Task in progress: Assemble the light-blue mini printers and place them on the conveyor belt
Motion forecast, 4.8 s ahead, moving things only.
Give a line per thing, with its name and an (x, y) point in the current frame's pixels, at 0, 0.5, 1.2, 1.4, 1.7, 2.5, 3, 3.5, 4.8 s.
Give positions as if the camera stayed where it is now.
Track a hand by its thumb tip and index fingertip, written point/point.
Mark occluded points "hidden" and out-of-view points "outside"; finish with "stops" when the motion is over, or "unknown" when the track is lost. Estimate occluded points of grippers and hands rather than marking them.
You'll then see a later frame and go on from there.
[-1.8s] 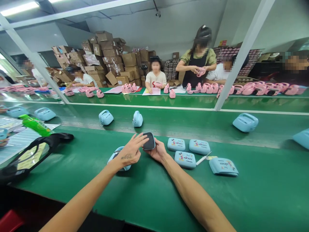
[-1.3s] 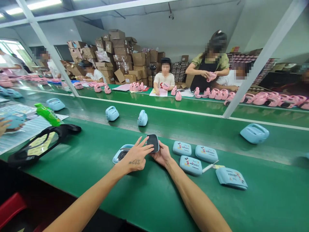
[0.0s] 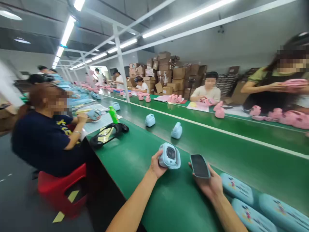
light-blue mini printer body: (169, 157) (181, 159) (181, 164) stops
light-blue Mickey printer cover: (200, 166) (187, 160) (187, 166) (187, 167) (187, 167) stops
left hand: (164, 151)/(166, 147) (184, 158)/(177, 149) (181, 158)/(180, 154) (181, 158)/(180, 153) (181, 159)/(181, 155) (180, 158)/(181, 155) (182, 160)/(181, 155) (181, 158)/(183, 156) (180, 159)/(181, 155)
right hand: (203, 165)/(198, 158) (182, 166)/(187, 150) (181, 184)/(183, 154) (183, 181)/(184, 155) (182, 183)/(183, 156) (180, 185)/(182, 154) (182, 185)/(182, 156) (183, 178)/(182, 154) (180, 187)/(179, 156)

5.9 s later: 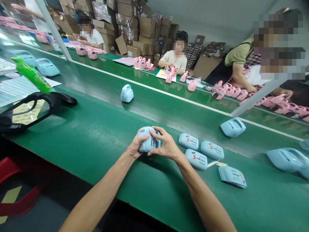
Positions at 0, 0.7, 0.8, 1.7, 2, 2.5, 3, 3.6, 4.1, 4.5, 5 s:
light-blue mini printer body: (147, 139) (148, 131) (152, 132) (148, 138) (158, 127) (183, 105) (179, 107) stops
light-blue Mickey printer cover: (153, 140) (146, 134) (148, 137) (147, 145) (156, 132) (178, 107) (172, 108) stops
light-blue mini printer body: (233, 128) (233, 128) (233, 128) (233, 128) (233, 128) (233, 128) (227, 118) (193, 143) (164, 149) (143, 141) (152, 128)
left hand: (149, 135)/(148, 129) (141, 136)/(136, 125) (141, 132)/(139, 126) (136, 125)/(143, 132) (134, 117)/(139, 120) (141, 130)/(142, 130) (141, 130)/(142, 130) (146, 128)/(160, 130) (154, 158)/(153, 132) (135, 141)/(135, 130) (142, 127)/(145, 120)
right hand: (147, 157)/(147, 131) (152, 136)/(150, 129) (151, 141)/(153, 130) (157, 127)/(152, 132) (153, 122)/(158, 122) (174, 111)/(177, 111) (225, 121)/(224, 119) (183, 133)/(185, 136) (158, 146)/(164, 145) (170, 136)/(168, 128) (184, 145)/(185, 134)

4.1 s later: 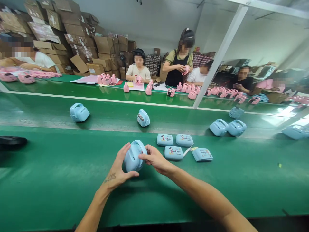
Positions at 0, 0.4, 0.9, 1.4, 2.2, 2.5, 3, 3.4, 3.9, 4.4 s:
light-blue mini printer body: (135, 157) (118, 157) (121, 143) (113, 149) (115, 151) (113, 152) (116, 152) (117, 155) (124, 154) (122, 154)
light-blue Mickey printer cover: (165, 139) (165, 139) (165, 139) (161, 140) (153, 134) (133, 146) (127, 148) (129, 153) (125, 153) (127, 154)
left hand: (137, 170)/(131, 146) (113, 161)/(112, 150) (117, 145)/(120, 137) (114, 148)/(114, 142) (118, 149)/(116, 143) (119, 149)/(114, 142) (124, 151)/(119, 142) (122, 148)/(122, 143) (121, 148)/(129, 146) (127, 148)/(127, 145)
right hand: (136, 157)/(142, 154) (148, 143)/(144, 137) (164, 147)/(162, 136) (166, 146)/(162, 138) (155, 136)/(151, 126) (135, 147)/(134, 137) (125, 157)/(127, 141) (128, 169)/(123, 144) (135, 151)/(131, 139) (129, 172)/(124, 147)

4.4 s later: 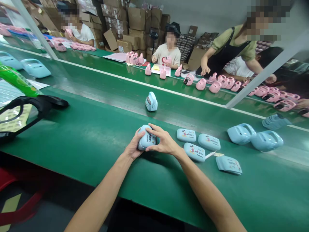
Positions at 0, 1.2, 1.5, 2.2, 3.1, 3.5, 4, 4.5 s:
light-blue Mickey printer cover: (149, 138) (143, 136) (145, 138) (148, 140) (147, 140) (142, 135) (149, 143) (150, 143)
left hand: (147, 131)/(146, 127) (140, 133)/(141, 128) (142, 136)/(141, 127) (149, 138)/(143, 128) (149, 136)/(143, 129) (142, 131)/(138, 127) (135, 125)/(140, 128) (134, 124)/(140, 134)
right hand: (146, 154)/(144, 129) (146, 155)/(144, 125) (147, 158)/(145, 125) (150, 156)/(143, 132) (147, 157)/(142, 132) (146, 142)/(150, 120) (150, 144)/(152, 121) (149, 144)/(149, 128)

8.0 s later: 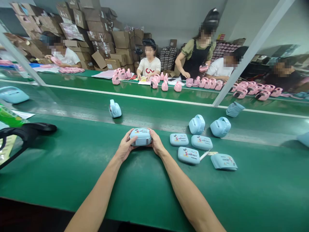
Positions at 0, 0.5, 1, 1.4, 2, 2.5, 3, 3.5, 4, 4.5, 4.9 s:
light-blue mini printer body: (141, 139) (140, 139) (140, 136) (139, 136) (137, 136) (144, 110) (148, 113) stops
light-blue Mickey printer cover: (141, 134) (140, 134) (136, 140) (135, 141) (134, 141) (140, 112) (144, 114) stops
light-blue mini printer body: (196, 124) (196, 124) (196, 124) (196, 124) (196, 124) (196, 124) (196, 124) (185, 120) (157, 149) (137, 148) (139, 146)
left hand: (137, 134)/(134, 129) (138, 137)/(135, 129) (138, 141)/(134, 130) (143, 144)/(136, 130) (144, 145)/(135, 130) (137, 140)/(135, 133) (137, 140)/(137, 137) (139, 139)/(138, 130) (158, 158)/(151, 132) (136, 151)/(139, 137) (132, 150)/(137, 137)
right hand: (149, 130)/(146, 129) (147, 135)/(146, 130) (145, 140)/(144, 134) (147, 138)/(145, 135) (146, 138)/(146, 135) (151, 109)/(153, 111) (172, 111)/(172, 106) (180, 112)/(178, 108) (169, 130)/(167, 127) (191, 163)/(188, 151) (192, 160)/(186, 148)

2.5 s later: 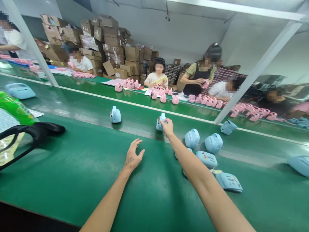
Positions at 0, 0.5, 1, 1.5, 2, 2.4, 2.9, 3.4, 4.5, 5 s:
light-blue mini printer body: (192, 138) (192, 138) (200, 136) (178, 158) (156, 156) (155, 155) (157, 156) (151, 157) (149, 159) (144, 162)
light-blue Mickey printer cover: (197, 170) (197, 170) (197, 170) (197, 170) (197, 170) (196, 168) (200, 164) (165, 155) (157, 154) (155, 156)
left hand: (144, 150)/(143, 142) (143, 149)/(144, 146) (147, 148)/(146, 140) (169, 170)/(162, 143) (147, 161)/(148, 146) (143, 159)/(145, 147) (141, 157)/(147, 146) (150, 159)/(142, 145) (154, 159)/(141, 147) (156, 160)/(142, 148)
right hand: (160, 120)/(161, 122) (179, 124)/(179, 119) (188, 126)/(185, 122) (181, 143)/(177, 139) (197, 180)/(194, 166) (198, 176)/(192, 163) (193, 168)/(190, 154) (161, 165)/(160, 147) (158, 158)/(154, 148) (159, 159)/(156, 150)

